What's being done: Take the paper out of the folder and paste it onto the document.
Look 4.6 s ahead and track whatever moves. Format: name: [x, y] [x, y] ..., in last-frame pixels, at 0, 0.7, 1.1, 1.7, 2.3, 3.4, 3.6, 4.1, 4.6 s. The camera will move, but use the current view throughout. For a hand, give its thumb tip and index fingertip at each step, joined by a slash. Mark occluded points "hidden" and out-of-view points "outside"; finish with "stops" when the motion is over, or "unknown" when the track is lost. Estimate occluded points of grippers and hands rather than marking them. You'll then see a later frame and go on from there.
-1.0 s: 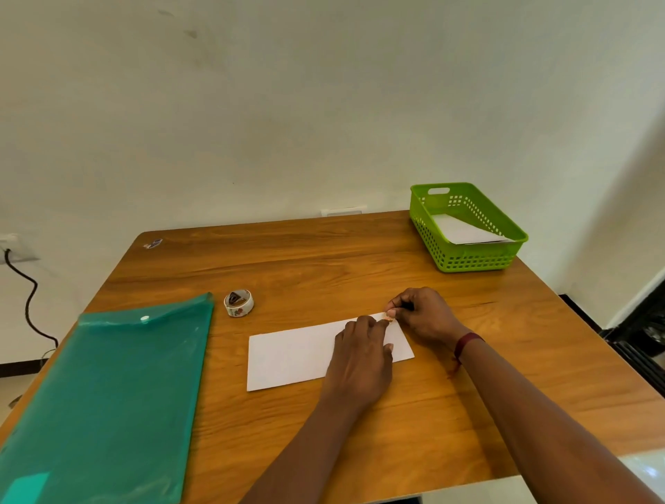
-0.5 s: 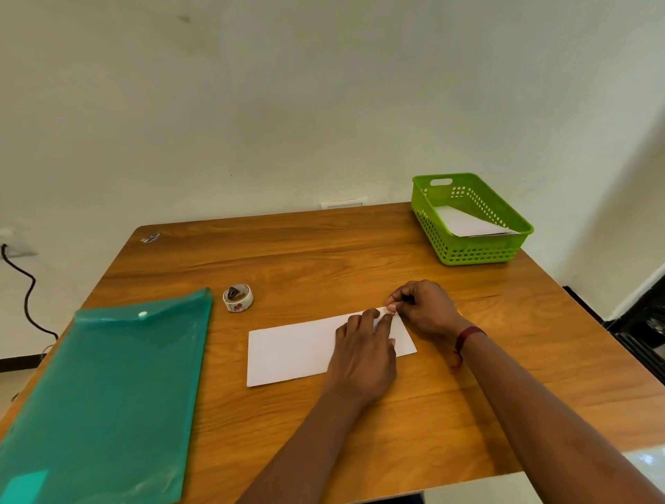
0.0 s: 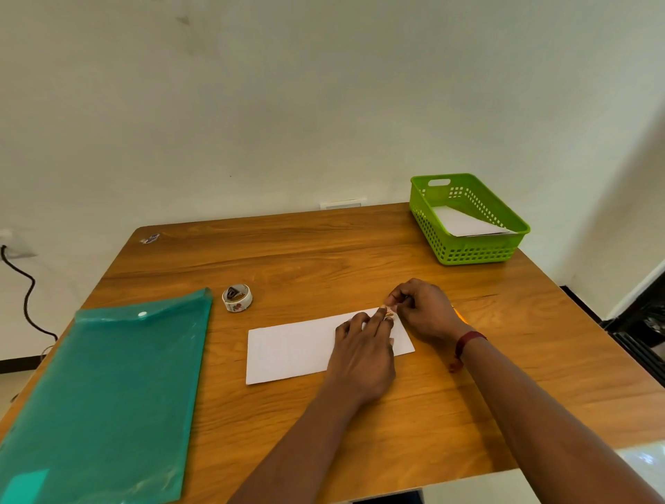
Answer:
white envelope with a stamp: [326, 345] [326, 345] [326, 345] [330, 343] [315, 335] [308, 312] [315, 304] [378, 253] [459, 209]
left hand: [389, 338]/[388, 314] [391, 340]/[387, 319] [387, 335]/[385, 321] [321, 329]/[319, 301] [278, 340]/[268, 324] [292, 325]/[288, 323] [304, 319]/[298, 317] [382, 300]/[363, 281] [464, 244]/[443, 231]
right hand: [396, 307]/[388, 306] [408, 324]/[397, 323] [416, 314]/[400, 310] [355, 352]/[349, 321] [292, 367]/[304, 339] [345, 338]/[337, 346] [349, 331]/[340, 337] [419, 274]/[411, 276] [508, 217]/[497, 231]

